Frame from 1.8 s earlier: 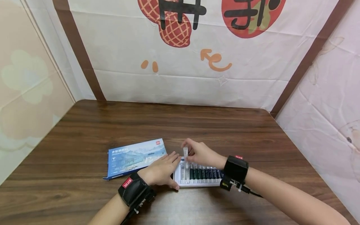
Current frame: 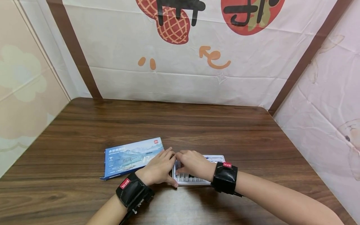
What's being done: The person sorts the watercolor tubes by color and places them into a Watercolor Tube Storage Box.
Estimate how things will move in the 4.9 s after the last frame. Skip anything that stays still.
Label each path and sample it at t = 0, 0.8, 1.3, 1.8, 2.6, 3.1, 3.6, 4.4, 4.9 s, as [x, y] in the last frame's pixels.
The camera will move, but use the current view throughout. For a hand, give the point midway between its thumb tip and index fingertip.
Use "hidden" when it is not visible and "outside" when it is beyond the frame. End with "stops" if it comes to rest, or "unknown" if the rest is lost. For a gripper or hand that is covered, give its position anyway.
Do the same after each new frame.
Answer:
left hand: [171, 170] [172, 174] [172, 175] [171, 176] [171, 175] [172, 174] [178, 173] [189, 183] [193, 181]
right hand: [170, 168] [186, 167] [194, 169] [197, 165] [198, 162] [189, 181] [201, 169] [203, 179] [199, 177]

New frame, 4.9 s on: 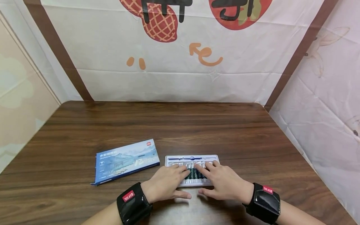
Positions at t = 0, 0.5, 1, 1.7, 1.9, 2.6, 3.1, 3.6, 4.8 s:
white watercolor tube: [171, 174] [171, 174] [171, 174] [171, 174] [171, 174] [171, 174] [171, 174] [183, 158] [186, 156]
white plastic tray of watercolor tubes: [192, 171] [192, 171] [192, 171] [192, 171] [192, 171] [192, 171] [192, 172] [201, 160] [204, 157]
blue cardboard watercolor box: [127, 161] [127, 161] [127, 161] [127, 161] [127, 161] [127, 161] [129, 161] [143, 162] [153, 157]
left hand: [185, 183] [188, 183] [188, 185] [191, 184] [186, 181] [116, 165] [107, 166] [120, 164] [130, 158]
right hand: [190, 178] [190, 178] [191, 177] [190, 175] [193, 174] [198, 170] [196, 170] [206, 161] [207, 158]

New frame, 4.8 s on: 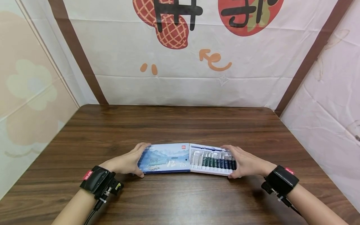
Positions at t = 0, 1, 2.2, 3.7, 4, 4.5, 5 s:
white plastic tray of watercolor tubes: [214, 160] [206, 162] [205, 161] [200, 160] [199, 160] stops
blue cardboard watercolor box: [164, 158] [174, 162] [178, 160] [183, 159] [186, 159] [192, 159] [193, 158]
left hand: [141, 159] [151, 160] [143, 166] [149, 166] [151, 165] [158, 165] [160, 162]
right hand: [217, 160] [210, 161] [224, 163] [219, 162] [218, 162] stops

